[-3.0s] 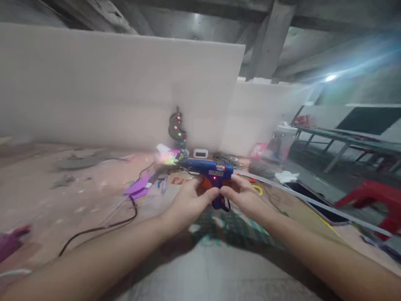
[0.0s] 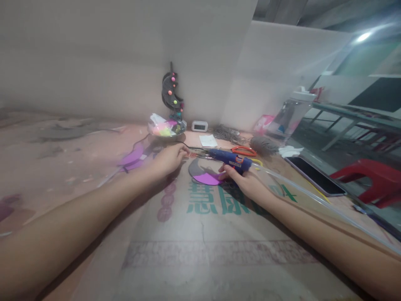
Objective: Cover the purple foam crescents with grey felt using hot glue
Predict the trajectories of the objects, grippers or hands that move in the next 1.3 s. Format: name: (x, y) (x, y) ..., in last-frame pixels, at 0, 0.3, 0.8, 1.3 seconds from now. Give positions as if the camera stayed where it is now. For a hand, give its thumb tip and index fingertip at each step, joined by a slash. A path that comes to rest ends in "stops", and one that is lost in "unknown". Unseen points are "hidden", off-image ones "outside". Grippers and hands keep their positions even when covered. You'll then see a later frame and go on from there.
left hand: (185, 152)/(188, 154) (191, 160)/(195, 160) (199, 163)/(198, 156) unknown

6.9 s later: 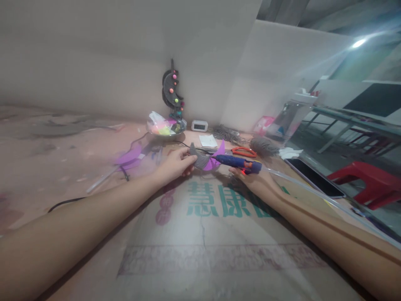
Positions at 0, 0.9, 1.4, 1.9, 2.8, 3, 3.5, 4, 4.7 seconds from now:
blue hot glue gun: (242, 165) (267, 129) (223, 131) stops
purple foam crescent partly covered in grey: (207, 163) (213, 167) (212, 166) (210, 162) (216, 166) (217, 171) (218, 171) (219, 175) (221, 176)
left hand: (197, 158)/(195, 161) (198, 161)/(197, 163) (198, 159)/(196, 162) (197, 157)/(195, 159) (207, 164)/(204, 165) (208, 166)/(205, 166) (214, 177)/(213, 168) (214, 181)/(213, 173) (213, 180)/(211, 173)
right hand: (230, 168)/(233, 169) (259, 134)/(250, 145) (220, 139)/(221, 139) unknown

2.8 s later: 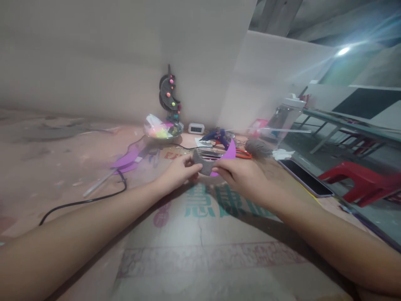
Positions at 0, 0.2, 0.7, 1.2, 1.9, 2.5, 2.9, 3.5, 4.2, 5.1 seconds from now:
purple foam crescent partly covered in grey: (213, 168) (213, 173) (215, 173) (216, 177) (217, 178) (221, 171) (228, 175) (217, 173) (206, 175) (208, 183)
left hand: (204, 167)/(201, 168) (204, 168)/(202, 168) (211, 179)/(210, 170) (211, 183)/(209, 175) (209, 182)/(208, 176) (211, 176)/(207, 171) (217, 181)/(212, 176) (206, 176)/(206, 172) (199, 161)/(199, 153) (204, 162)/(198, 173)
right hand: (216, 170)/(215, 172) (219, 165)/(217, 167) (219, 165)/(220, 168) (219, 166)/(219, 169) (222, 164)/(224, 169) (237, 160)/(238, 163) (239, 161)/(238, 163) (232, 149)/(228, 148) (216, 175)/(215, 177) (215, 180)/(206, 170)

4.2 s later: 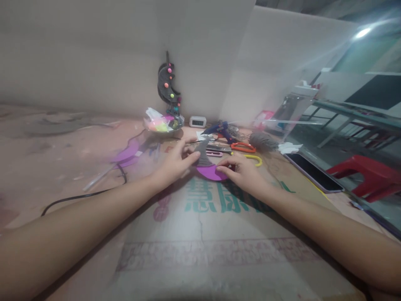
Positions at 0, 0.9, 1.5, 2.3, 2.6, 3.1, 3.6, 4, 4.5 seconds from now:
purple foam crescent partly covered in grey: (207, 169) (209, 178) (211, 179) (219, 173) (218, 175) (216, 177) stops
left hand: (200, 155)/(200, 146) (204, 156)/(198, 167) (207, 159)/(199, 169) (204, 163)/(211, 151) (204, 164)/(213, 158) (204, 164)/(212, 161) (203, 166)/(213, 161) (205, 162)/(208, 154) (210, 165)/(204, 175)
right hand: (217, 169)/(217, 172) (216, 174)/(207, 164) (212, 171)/(212, 172) (219, 165)/(223, 167) (218, 167)/(222, 170) (217, 169)/(223, 171) (218, 168)/(223, 171) (218, 169)/(222, 172) (218, 165)/(219, 172)

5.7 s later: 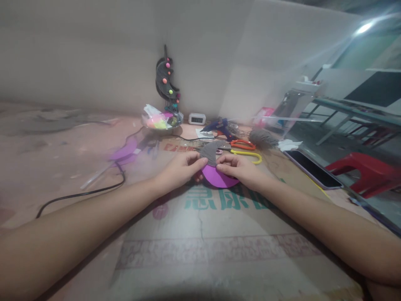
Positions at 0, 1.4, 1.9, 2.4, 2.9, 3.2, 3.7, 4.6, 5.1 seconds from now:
left hand: (209, 161)/(204, 170) (209, 161)/(204, 168) (204, 154)/(205, 163) (201, 153)/(200, 159) (210, 164)/(204, 169) (206, 160)/(204, 171) (205, 157)/(201, 166) (206, 158)/(200, 167) (207, 163)/(207, 166)
right hand: (216, 168)/(217, 168) (215, 168)/(224, 174) (215, 168)/(223, 173) (214, 172)/(222, 177) (214, 171)/(222, 176) (215, 168)/(223, 174) (216, 166)/(219, 170) (217, 164)/(220, 169) (215, 168)/(223, 171)

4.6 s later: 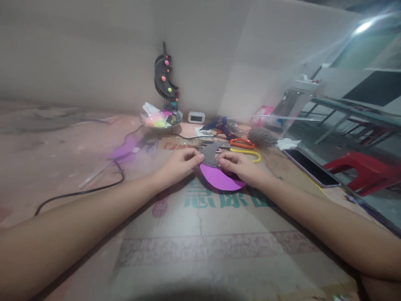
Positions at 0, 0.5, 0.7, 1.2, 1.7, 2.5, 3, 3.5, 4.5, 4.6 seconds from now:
purple foam crescent partly covered in grey: (212, 172) (213, 170) (214, 170) (215, 171) (215, 171) (215, 172) (212, 173) (211, 171) (205, 164) (205, 160)
left hand: (206, 157)/(200, 166) (206, 161)/(207, 165) (204, 162)/(207, 151) (201, 162)/(211, 158) (202, 161)/(210, 158) (207, 162)/(210, 158) (203, 157)/(206, 152) (205, 157)/(199, 169) (201, 151)/(195, 163) (198, 148)/(195, 158)
right hand: (216, 163)/(219, 167) (214, 166)/(222, 170) (215, 166)/(224, 168) (216, 166)/(224, 169) (216, 166)/(224, 169) (215, 166)/(223, 169) (213, 168)/(221, 172) (214, 167)/(216, 170) (215, 171)/(217, 173) (220, 162)/(220, 163)

